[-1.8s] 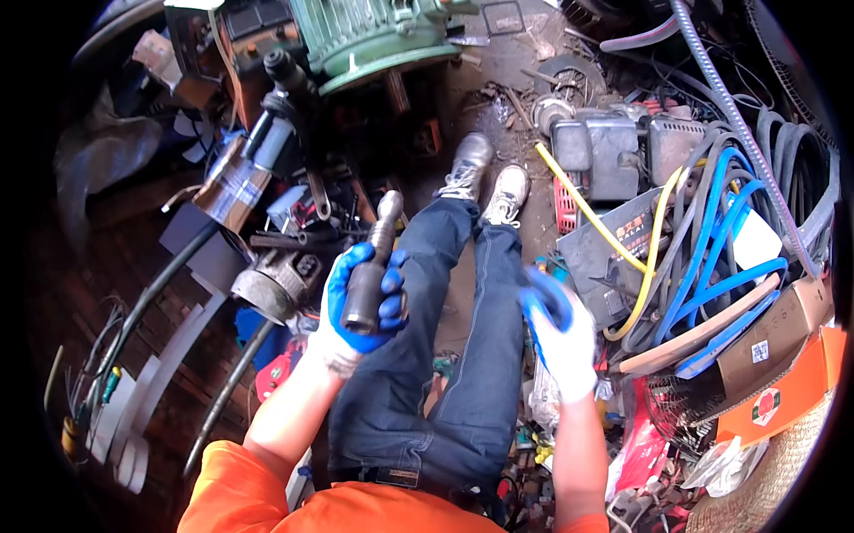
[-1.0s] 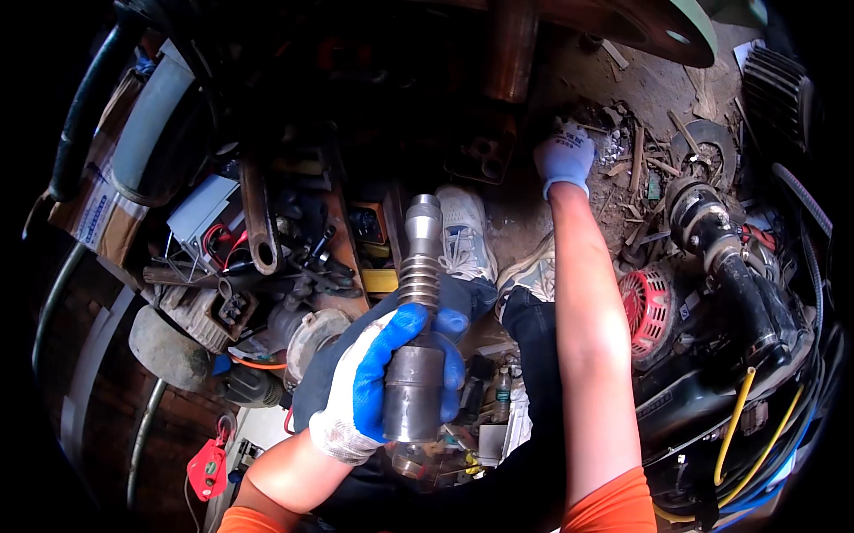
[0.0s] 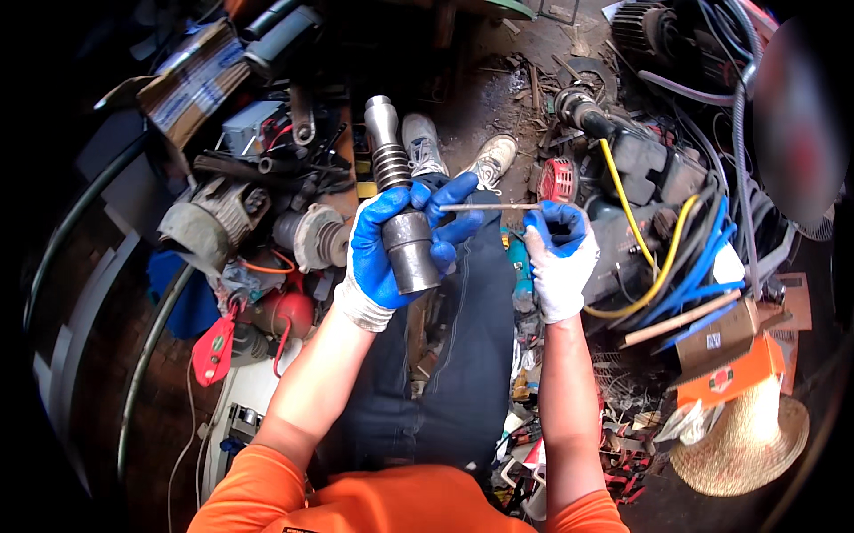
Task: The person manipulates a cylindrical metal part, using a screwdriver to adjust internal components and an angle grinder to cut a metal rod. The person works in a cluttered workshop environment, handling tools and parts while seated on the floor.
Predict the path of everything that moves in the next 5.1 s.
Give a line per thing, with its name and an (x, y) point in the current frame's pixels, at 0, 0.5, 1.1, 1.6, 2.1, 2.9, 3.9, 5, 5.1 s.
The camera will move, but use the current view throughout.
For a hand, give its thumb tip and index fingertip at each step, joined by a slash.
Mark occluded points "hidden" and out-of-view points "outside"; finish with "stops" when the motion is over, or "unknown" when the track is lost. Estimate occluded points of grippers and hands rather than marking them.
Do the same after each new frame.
cylindrical steel worm shaft: (398, 197) (394, 344) (406, 312) (423, 306) (432, 305) (436, 308) (429, 320) hidden hidden
L-shaped hex key: (490, 207) (493, 308) (571, 318) (518, 375) (468, 391) (466, 367) (475, 418) hidden hidden
left hand: (395, 189)/(420, 191) (388, 322)/(410, 329) (401, 278)/(436, 275) (411, 271)/(445, 265) (417, 264)/(454, 267) (412, 262)/(443, 273) (410, 269)/(450, 282) unknown
right hand: (524, 223)/(542, 215) (505, 324)/(463, 279) (559, 337)/(572, 301) (553, 418)/(555, 381) (519, 417)/(528, 397) (523, 389)/(528, 350) (534, 438)/(543, 413) unknown

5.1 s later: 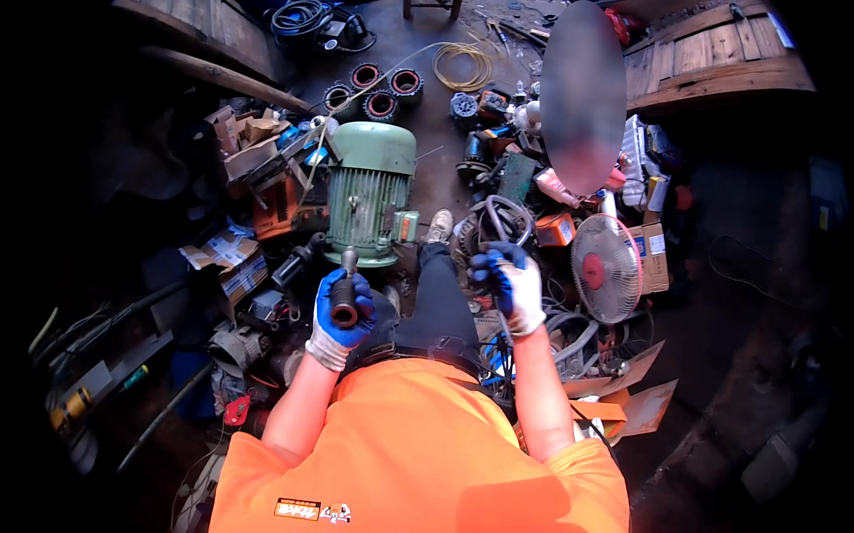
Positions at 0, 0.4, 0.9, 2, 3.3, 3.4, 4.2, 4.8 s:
cylindrical steel worm shaft: (344, 290) (340, 290) (329, 322) (333, 344) (354, 429) (366, 427) (331, 424) (320, 375)
L-shaped hex key: (482, 250) (391, 253) hidden hidden hidden hidden hidden hidden
left hand: (340, 271)/(352, 273) (339, 279)/(352, 281) (327, 310)/(347, 303) (323, 332)/(337, 327) (362, 405)/(367, 408) (373, 414)/(379, 417) (335, 422)/(342, 423) (323, 380)/(329, 377)
right hand: (491, 255)/(486, 247) (405, 266)/(404, 262) (389, 324)/(385, 316) (346, 290)/(351, 294) (335, 333)/(337, 319) (336, 332)/(339, 317) (314, 309)/(319, 297) (258, 289)/(256, 284)

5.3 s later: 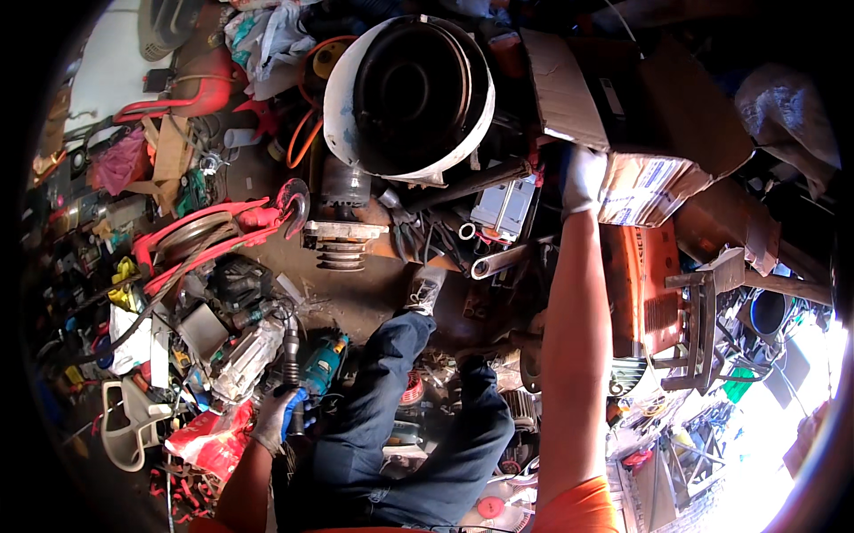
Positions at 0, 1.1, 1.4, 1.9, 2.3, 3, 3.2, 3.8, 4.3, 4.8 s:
cylindrical steel worm shaft: (291, 373) (281, 405) (279, 389) (350, 366) (617, 447) (656, 434) (695, 422) (739, 464) (729, 493) (739, 466)
orange angle grinder: hidden (556, 76) (727, 255) outside outside outside outside (614, 515) (662, 509) (682, 488)
left hand: (300, 391)/(301, 389) (288, 423)/(287, 416) (282, 399)/(283, 401) (335, 343)/(328, 344) (583, 411)/(569, 404) (631, 420)/(626, 410) (678, 407)/(675, 396) (736, 447)/(735, 444) (728, 479)/(725, 481) (735, 454)/(733, 457)
right hand: (566, 132)/(566, 123) (546, 151)/(549, 117) (686, 356)/(678, 333) outside outside outside outside (618, 513)/(620, 510) (665, 508)/(664, 505) (689, 487)/(688, 483)

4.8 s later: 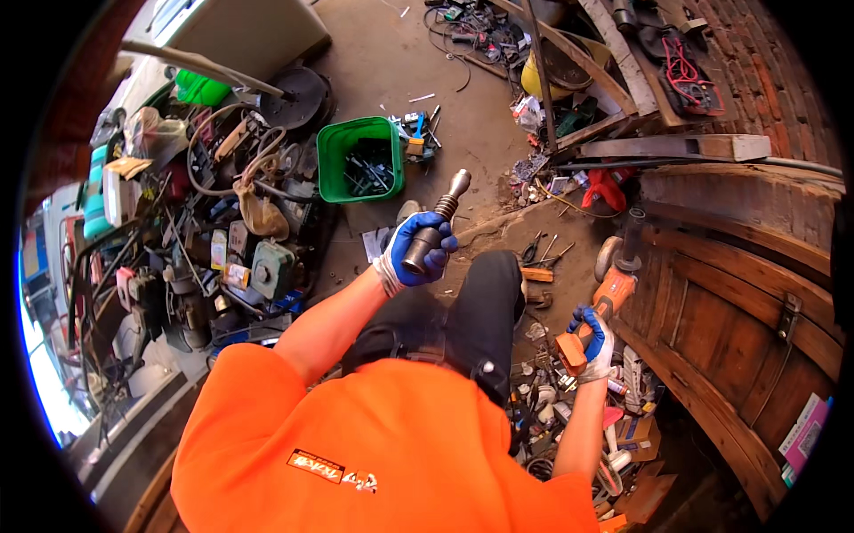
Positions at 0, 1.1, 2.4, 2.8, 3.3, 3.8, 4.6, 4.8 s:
cylindrical steel worm shaft: (435, 224) (452, 192) stops
orange angle grinder: (604, 300) (504, 188) (498, 190) stops
teal impact wrench: (418, 139) (418, 139) (428, 140) (459, 151) (461, 167) (452, 169) (337, 123) (334, 149)
black battery pack: hidden (420, 119) (417, 116) (446, 140) (489, 179) (483, 164) (455, 162) (462, 178)
left hand: (434, 217)/(443, 229) (454, 205)/(443, 203) (430, 160)/(428, 142) (456, 151)/(458, 148) (439, 157)/(443, 151) (438, 146)/(453, 149) (322, 115)/(332, 100) (317, 157)/(319, 144)
right hand: (590, 313)/(584, 308) (485, 194)/(499, 200) (482, 193)/(491, 201) (499, 184)/(509, 188) (500, 174)/(496, 160) (462, 176)/(485, 155) (449, 176)/(465, 158) (461, 181)/(469, 176)

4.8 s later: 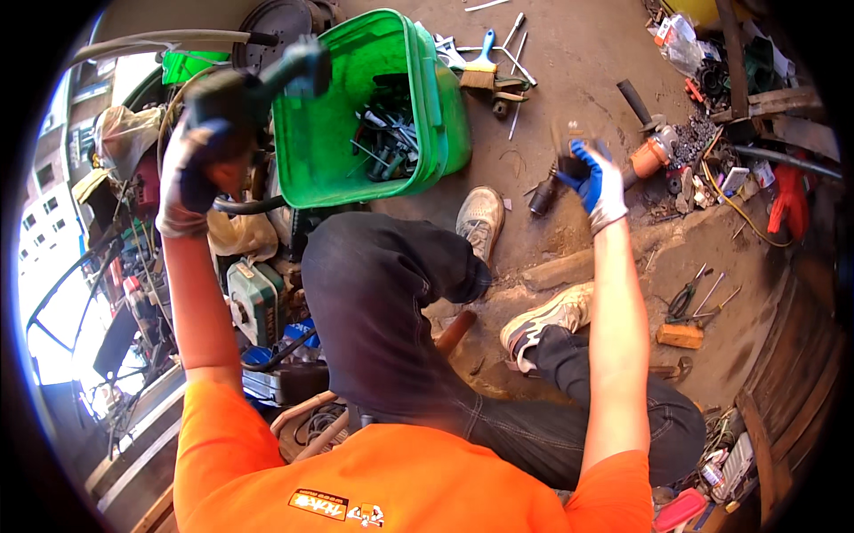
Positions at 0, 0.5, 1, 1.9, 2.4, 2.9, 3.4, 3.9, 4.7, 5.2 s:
cylindrical steel worm shaft: (546, 192) (546, 192) (546, 192) (546, 192) (546, 192) (546, 192) (553, 166) (545, 166) (558, 174) (666, 205)
orange angle grinder: (643, 161) (643, 161) (643, 161) (682, 120) (691, 147) (698, 233) (692, 271) (684, 275) (687, 293) (687, 293)
teal impact wrench: (243, 100) (374, 124) (395, 137) stops
black battery pack: (575, 144) (597, 129) (806, 285) (701, 292) (688, 288) (653, 337) (625, 327) (621, 328) (633, 327) (633, 327)
left hand: (200, 132)/(221, 99) (383, 163)/(381, 122) (562, 80)/(568, 40) (703, 161)/(693, 152) (712, 201)/(694, 161) (687, 290)/(680, 240) (548, 175)/(526, 164) (540, 198)/(525, 174) (570, 190)/(565, 188) (683, 220)/(676, 214)
right hand: (576, 150)/(588, 140) (606, 138)/(610, 124) (818, 336)/(819, 302) (714, 304)/(714, 283) (696, 284)/(705, 266) (682, 256)/(680, 246) (668, 274)/(666, 271) (664, 275)/(661, 275) (617, 229)/(614, 223) (686, 260)/(690, 259)

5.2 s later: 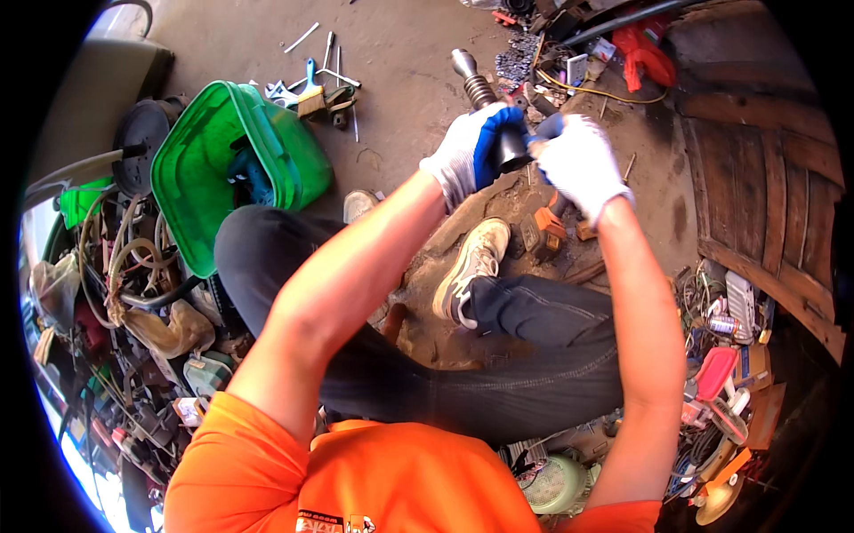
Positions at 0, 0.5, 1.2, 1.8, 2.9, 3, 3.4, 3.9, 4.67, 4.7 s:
cylindrical steel worm shaft: (490, 111) (481, 217) (465, 236) (478, 285) (471, 289) stops
L-shaped hex key: hidden (632, 157) (590, 248) (564, 334) (472, 338) (471, 339) (464, 337) stops
left hand: (516, 114)/(510, 115) (474, 215)/(516, 177) (472, 271)/(479, 220) (482, 335)/(502, 284) (490, 320)/(502, 278) stops
right hand: (536, 144)/(543, 143) (664, 222)/(664, 207) (644, 290)/(660, 255) (616, 397)/(634, 355) (483, 398)/(477, 398) (486, 404)/(479, 404) (483, 410)/(475, 396) (480, 412)/(467, 393) (461, 406)/(462, 388) (462, 406)/(462, 388)

